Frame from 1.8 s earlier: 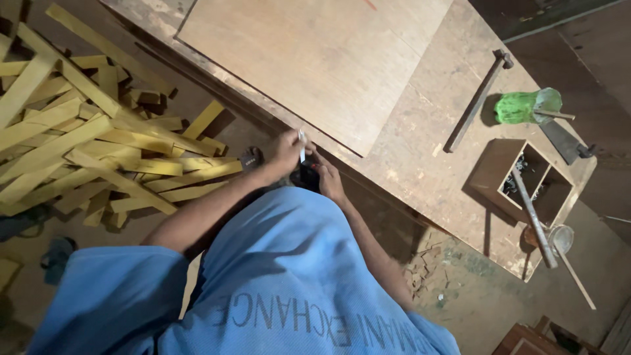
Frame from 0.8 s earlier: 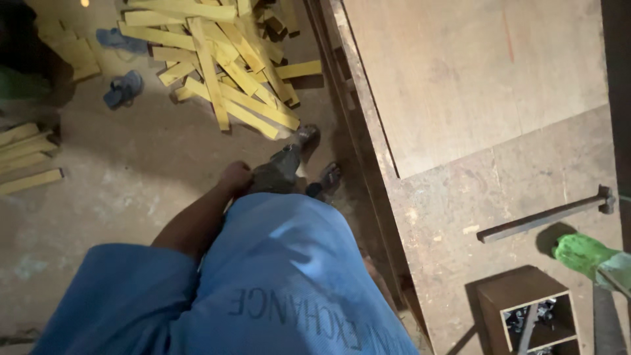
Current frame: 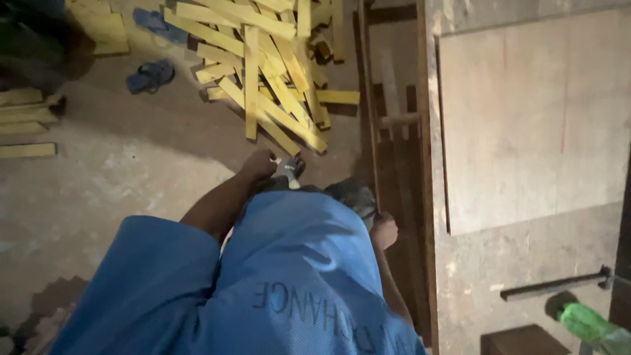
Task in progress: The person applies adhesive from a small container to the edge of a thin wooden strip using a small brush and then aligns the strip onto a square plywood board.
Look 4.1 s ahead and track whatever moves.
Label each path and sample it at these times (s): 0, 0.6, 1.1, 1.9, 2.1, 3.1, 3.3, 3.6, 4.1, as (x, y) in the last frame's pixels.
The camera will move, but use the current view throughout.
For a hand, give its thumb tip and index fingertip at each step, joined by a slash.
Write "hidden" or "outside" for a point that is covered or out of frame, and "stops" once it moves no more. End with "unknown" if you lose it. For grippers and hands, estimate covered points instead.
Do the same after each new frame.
stack of yellow wooden strips: hidden hidden hidden (220, 27) (205, 15) (208, 29) (217, 31) (267, 65) (352, 156)
left hand: (274, 164)/(274, 158) (240, 162)/(238, 172) (277, 139)/(262, 134) (278, 139)/(265, 137) (279, 148)/(264, 142) (281, 166)/(276, 162) (269, 182)/(267, 179) (237, 162)/(240, 164) (357, 120)/(339, 110)
right hand: (380, 215)/(380, 216) (316, 151)/(322, 150) (247, 27)/(254, 24) (232, 95)/(238, 92) (237, 56)/(236, 49) (235, 105)/(254, 79) (249, 107)/(264, 78) (287, 138)/(305, 111) (328, 270)/(370, 240)

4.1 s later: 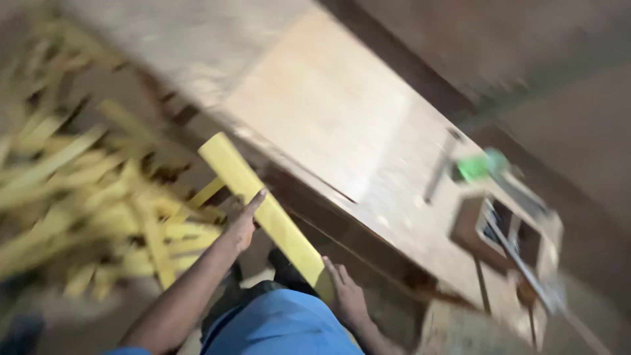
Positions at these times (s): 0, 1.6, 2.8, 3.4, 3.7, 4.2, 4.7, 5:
square plywood board: (320, 104) (264, 99) (253, 70) (294, 112) (312, 141) (314, 147) (305, 142) (300, 139)
stack of yellow wooden strips: (268, 215) (369, 197) (396, 226) stops
wooden two-compartment nail box: (501, 234) (501, 234) (501, 234) (501, 234) (501, 234) (501, 234) (501, 234) (479, 238)
left hand: (264, 192)/(251, 194) (192, 123)/(163, 99) (201, 116)/(170, 74) (232, 148)/(207, 108) (251, 178)/(233, 139) (246, 187)/(235, 148) (256, 192)/(247, 165) (263, 203)/(255, 184)
right hand: (320, 299)/(327, 256) (336, 262)/(358, 258) (316, 203)/(331, 194) (323, 226)/(331, 217) (336, 257)/(350, 252) (346, 258)/(355, 255) (427, 271)/(420, 273) (431, 248)/(422, 248)

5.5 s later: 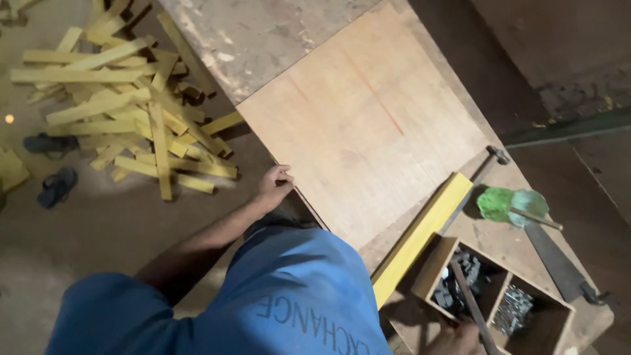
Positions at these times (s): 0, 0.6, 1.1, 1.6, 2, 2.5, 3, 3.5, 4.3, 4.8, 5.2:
square plywood board: (365, 126) (365, 126) (365, 126) (365, 126) (365, 126) (355, 138) (346, 149) (350, 179) (399, 186) stops
stack of yellow wooden strips: (419, 240) (419, 240) (419, 240) (419, 240) (420, 231) (416, 248) (411, 224) (347, 170) (372, 184) stops
wooden two-compartment nail box: (493, 301) (460, 235) (293, 95) (264, 57) (279, 8) stops
green cut plastic bottle with stick: (511, 206) (511, 206) (511, 206) (511, 206) (511, 206) (511, 206) (511, 206) (511, 206) (530, 201) (373, 125) outside
hammer: (475, 180) (475, 180) (475, 180) (475, 180) (475, 180) (475, 180) (475, 180) (475, 180) (475, 180) (475, 180) (495, 166)
left hand: (293, 183)/(290, 169) (315, 181)/(315, 172) (272, 135)/(269, 140) (230, 89)/(220, 89) (228, 70)/(203, 66) (276, 144)/(249, 118) (267, 164)/(253, 177) (270, 167)/(254, 175) (358, 210)/(360, 179) (374, 151)/(353, 116) (232, 15)/outside
right hand: (443, 259)/(437, 255) (412, 233)/(414, 229) (305, 115)/(319, 117) (335, 156)/(337, 160) (393, 262)/(426, 271) (387, 272)/(409, 281) (393, 258)/(420, 259) (357, 203)/(381, 189) (497, 201)/(535, 206) (451, 199)/(472, 192) (473, 199)/(471, 209)

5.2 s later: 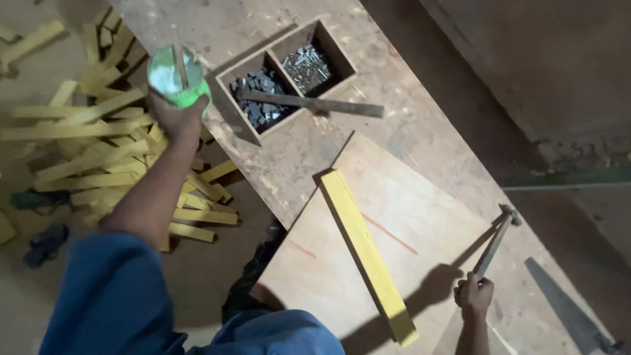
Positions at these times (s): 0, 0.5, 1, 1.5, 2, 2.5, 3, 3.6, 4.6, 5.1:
square plywood board: (380, 251) (380, 251) (380, 251) (379, 246) (393, 272) (411, 286) (418, 275) (464, 309) (461, 295) (444, 296)
green cut plastic bottle with stick: (179, 79) (189, 51) (193, 39) hidden hidden hidden hidden hidden hidden hidden
hammer: (491, 251) (344, 117) (234, 54) hidden hidden hidden hidden hidden hidden hidden
hand saw with black handle: (567, 308) (567, 308) (567, 308) (567, 308) (567, 308) (567, 308) (567, 308) (603, 323) outside outside
left hand: (209, 99)/(158, 82) (214, 75)/(181, 68) (240, 227)/(232, 221) (285, 259)/(280, 267) (290, 256)/(279, 260) (288, 257)/(271, 252) (367, 342)/(356, 337) outside (392, 345)/(378, 329) (374, 344)/(358, 344)
right hand: (470, 266)/(468, 276) (335, 183)/(345, 161) (244, 180)/(243, 171) (433, 346)/outside outside outside (585, 351)/(601, 347) outside outside outside

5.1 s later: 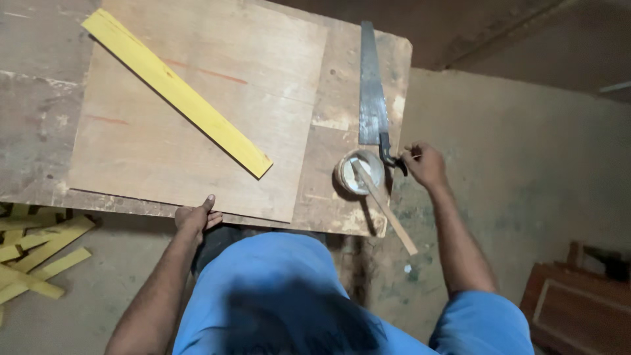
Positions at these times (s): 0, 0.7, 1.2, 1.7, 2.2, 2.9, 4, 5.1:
square plywood board: (202, 108) (189, 96) stops
thin yellow wooden strip: hidden hidden hidden hidden hidden hidden (197, 89) (164, 171)
wooden glue applicator stick: (385, 209) (398, 197) (375, 206) (378, 210) (381, 212) (387, 214) (348, 220) (275, 200)
left hand: (213, 196)/(210, 207) (171, 197)/(172, 198) (272, 202)/(279, 179) (348, 205)/(342, 165) (353, 204)/(348, 166) (357, 214)/(353, 161) (156, 79)/(157, 59) (73, 216)/(107, 196)
right hand: (398, 155)/(407, 150) (392, 208)/(387, 190) (377, 223)/(371, 202) (375, 223)/(371, 206) (382, 221)/(376, 210) (389, 226)/(379, 209) (343, 242)/(346, 231) (246, 221)/(249, 214)

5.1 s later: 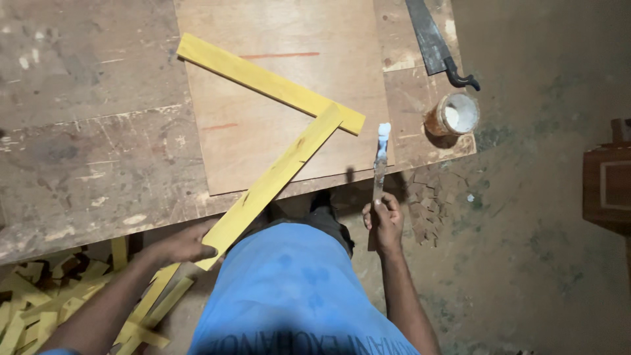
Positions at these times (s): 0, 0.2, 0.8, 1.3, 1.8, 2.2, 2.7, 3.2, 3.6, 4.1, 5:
thin yellow wooden strip: (273, 183) (265, 184) (320, 211) (351, 210) (364, 211) (361, 213) (359, 206) (320, 185) (276, 165) (305, 181) (314, 179)
wooden glue applicator stick: (380, 177) (379, 176) (407, 193) (417, 204) (416, 203) (418, 201) (420, 198) (398, 192) (369, 197) (365, 193) (376, 199)
left hand: (216, 252)/(229, 225) (212, 242)/(222, 220) (282, 267)/(295, 247) (327, 261)/(343, 245) (352, 256)/(365, 244) (354, 264)/(366, 255) (363, 260)/(370, 259) (287, 226)/(286, 211) (228, 216)/(226, 196) (237, 217)/(237, 202) (237, 207)/(243, 194)
right hand: (377, 201)/(375, 195) (375, 199)/(373, 192) (397, 208)/(400, 202) (402, 224)/(404, 218) (400, 225)/(401, 219) (400, 223)/(402, 216) (404, 219)/(405, 212) (389, 213)/(386, 209) (365, 214)/(363, 207) (365, 219)/(365, 207) (380, 222)/(384, 210)

